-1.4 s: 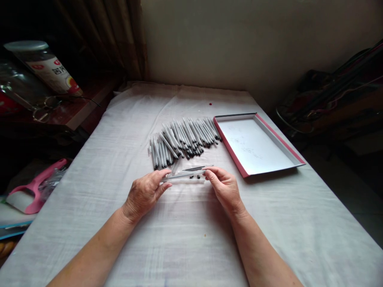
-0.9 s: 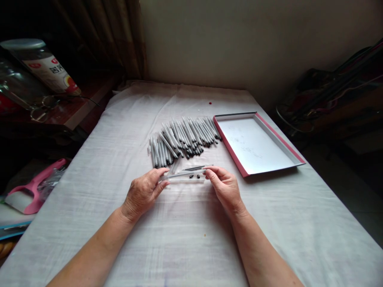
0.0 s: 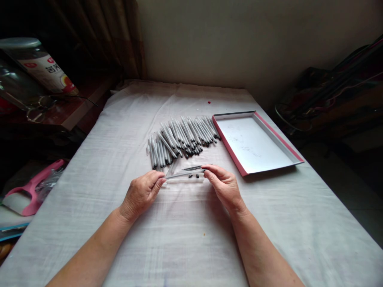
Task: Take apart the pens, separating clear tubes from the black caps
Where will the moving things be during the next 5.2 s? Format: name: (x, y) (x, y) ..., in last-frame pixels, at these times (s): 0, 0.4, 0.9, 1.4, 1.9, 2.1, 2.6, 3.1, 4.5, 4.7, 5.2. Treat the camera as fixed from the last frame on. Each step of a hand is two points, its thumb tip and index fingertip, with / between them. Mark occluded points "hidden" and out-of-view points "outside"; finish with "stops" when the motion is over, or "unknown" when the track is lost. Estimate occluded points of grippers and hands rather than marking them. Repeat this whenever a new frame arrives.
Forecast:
clear pen tube: (183, 175) (185, 174) (180, 174) (176, 170) (151, 168) (167, 168) (184, 181) (181, 178) hidden hidden hidden
left hand: (164, 179)/(165, 179) (163, 177)/(166, 179) (159, 172)/(163, 174) (155, 169)/(157, 170) (136, 161)/(137, 164) (148, 168)/(151, 166) (169, 183)/(173, 178) (165, 181)/(170, 176) (157, 182)/(156, 180) (156, 173)/(160, 169) (159, 161)/(162, 159)
right hand: (204, 171)/(200, 168) (211, 165)/(207, 163) (206, 172)/(201, 166) (209, 167)/(207, 168) (214, 164)/(213, 164) (211, 166)/(210, 164) (201, 171)/(197, 180) (196, 176)/(193, 176) (208, 169)/(205, 169) stops

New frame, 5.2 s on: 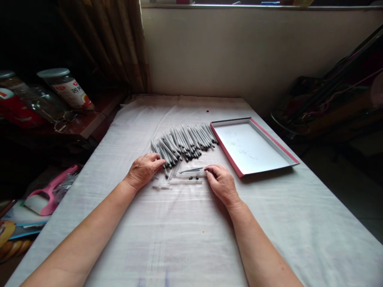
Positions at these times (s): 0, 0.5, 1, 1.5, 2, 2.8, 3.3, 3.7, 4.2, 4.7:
clear pen tube: (157, 158) (172, 178) (175, 179) (180, 177) (176, 177) (177, 175) (175, 177) (174, 174) (177, 176) (177, 177)
black pen cap: hidden hidden hidden hidden hidden (198, 174) (198, 174) (205, 168) (205, 174) (206, 177)
left hand: (161, 164)/(164, 162) (174, 180)/(177, 176) (175, 183)/(176, 177) (163, 181)/(165, 178) (163, 181)/(164, 175) (161, 179)/(162, 176) (162, 181)/(162, 174) (159, 179)/(160, 179) (160, 180)/(162, 180) (161, 181)/(164, 181)
right hand: (207, 171)/(204, 171) (193, 177)/(191, 176) (194, 177)/(191, 177) (199, 173)/(198, 172) (200, 173)/(198, 173) (199, 174)/(198, 173) (199, 174)/(197, 173) (206, 170)/(205, 169) (207, 173)/(204, 171) (200, 174)/(197, 176)

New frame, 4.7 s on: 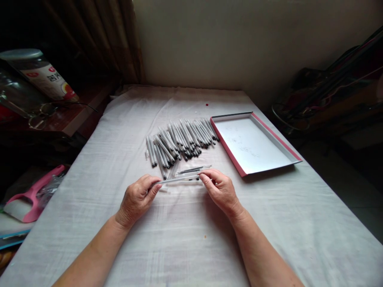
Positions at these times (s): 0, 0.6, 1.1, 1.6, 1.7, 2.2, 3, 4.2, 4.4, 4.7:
clear pen tube: (177, 179) (159, 172) (171, 179) (182, 183) (182, 183) (179, 185) (183, 174) hidden hidden hidden
clear pen tube: hidden hidden hidden hidden hidden hidden hidden (157, 148) (157, 151) (177, 178)
left hand: (159, 185)/(161, 183) (145, 178)/(144, 176) (155, 186)/(157, 180) (165, 190)/(166, 187) (164, 189)/(164, 191) (157, 186)/(144, 200) (133, 168)/(132, 182) (160, 146)/(164, 147) (159, 149)/(164, 150) (166, 177)/(171, 174)
right hand: (202, 175)/(198, 178) (219, 165)/(216, 168) (212, 168)/(209, 176) (198, 177)/(201, 189) (198, 178)/(199, 188) (194, 183)/(190, 186) (205, 176)/(199, 172) (209, 170)/(203, 165) (210, 169)/(205, 166) (198, 178)/(195, 180)

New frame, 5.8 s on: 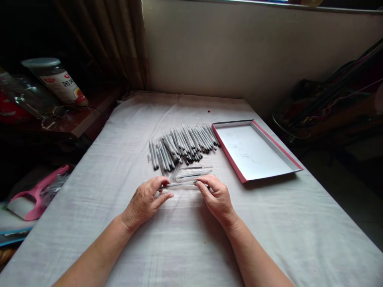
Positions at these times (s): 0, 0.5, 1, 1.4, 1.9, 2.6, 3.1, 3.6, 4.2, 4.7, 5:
clear pen tube: (178, 184) (180, 184) (180, 184) (178, 183) (178, 183) (180, 184) (180, 185) (178, 177) (182, 179) (182, 183) (166, 183)
black pen cap: hidden hidden hidden hidden hidden (199, 180) (200, 180) (211, 173) (206, 173) stops
left hand: (170, 191)/(170, 185) (167, 189)/(167, 188) (166, 188)/(166, 188) (166, 188)/(164, 187) (164, 187)/(164, 184) (165, 188)/(168, 189) (166, 186)/(168, 189) (164, 183)/(163, 197) (166, 187)/(165, 194) (166, 190)/(166, 193) (153, 187)/(150, 191)
right hand: (197, 183)/(193, 183) (198, 182)/(193, 181) (199, 182)/(195, 180) (200, 181)/(196, 180) (201, 180)/(196, 179) (202, 180)/(197, 178) (202, 180)/(198, 178) (211, 174)/(208, 171) (210, 176)/(206, 171) (201, 179)/(199, 180) (220, 168)/(220, 170)

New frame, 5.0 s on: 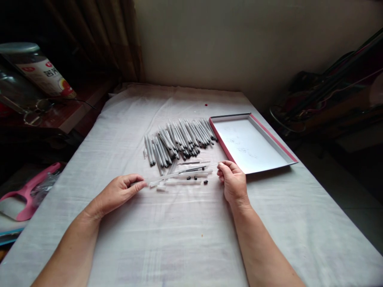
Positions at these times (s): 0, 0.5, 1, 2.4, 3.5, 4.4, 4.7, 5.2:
clear pen tube: (163, 179) (162, 177) (178, 182) hidden hidden hidden hidden hidden
clear pen tube: hidden hidden hidden (159, 171) (179, 182) (176, 180) stops
left hand: (149, 184)/(147, 188) (148, 182)/(147, 181) (165, 189)/(165, 186) (158, 172)/(164, 170) (167, 184)/(169, 179) (160, 185)/(160, 183) stops
right hand: (218, 163)/(217, 165) (215, 162)/(215, 162) (194, 174)/(197, 190) (208, 173)/(203, 172) (195, 179)/(193, 183) (197, 176)/(195, 174) (198, 175)/(197, 181) (198, 175)/(196, 179)

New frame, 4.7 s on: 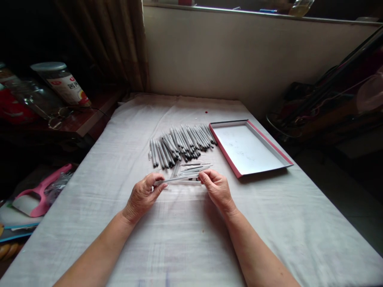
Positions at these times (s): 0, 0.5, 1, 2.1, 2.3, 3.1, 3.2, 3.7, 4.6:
clear pen tube: (178, 179) (177, 178) (181, 178) (180, 179) (179, 179) (172, 176) (165, 170) (170, 175) (205, 163)
left hand: (164, 183)/(163, 179) (163, 182)/(162, 179) (165, 183)/(164, 179) (165, 184)/(165, 182) (163, 185)/(164, 182) (158, 181)/(157, 177) (154, 179)/(153, 175) (156, 181)/(156, 177) (155, 177)/(154, 183)
right hand: (199, 173)/(198, 180) (198, 174)/(197, 178) (200, 175)/(198, 177) (216, 170)/(213, 168) (218, 169)/(214, 166) (216, 168)/(214, 171) (218, 166)/(217, 169) (216, 166)/(215, 166) (219, 168)/(217, 170)

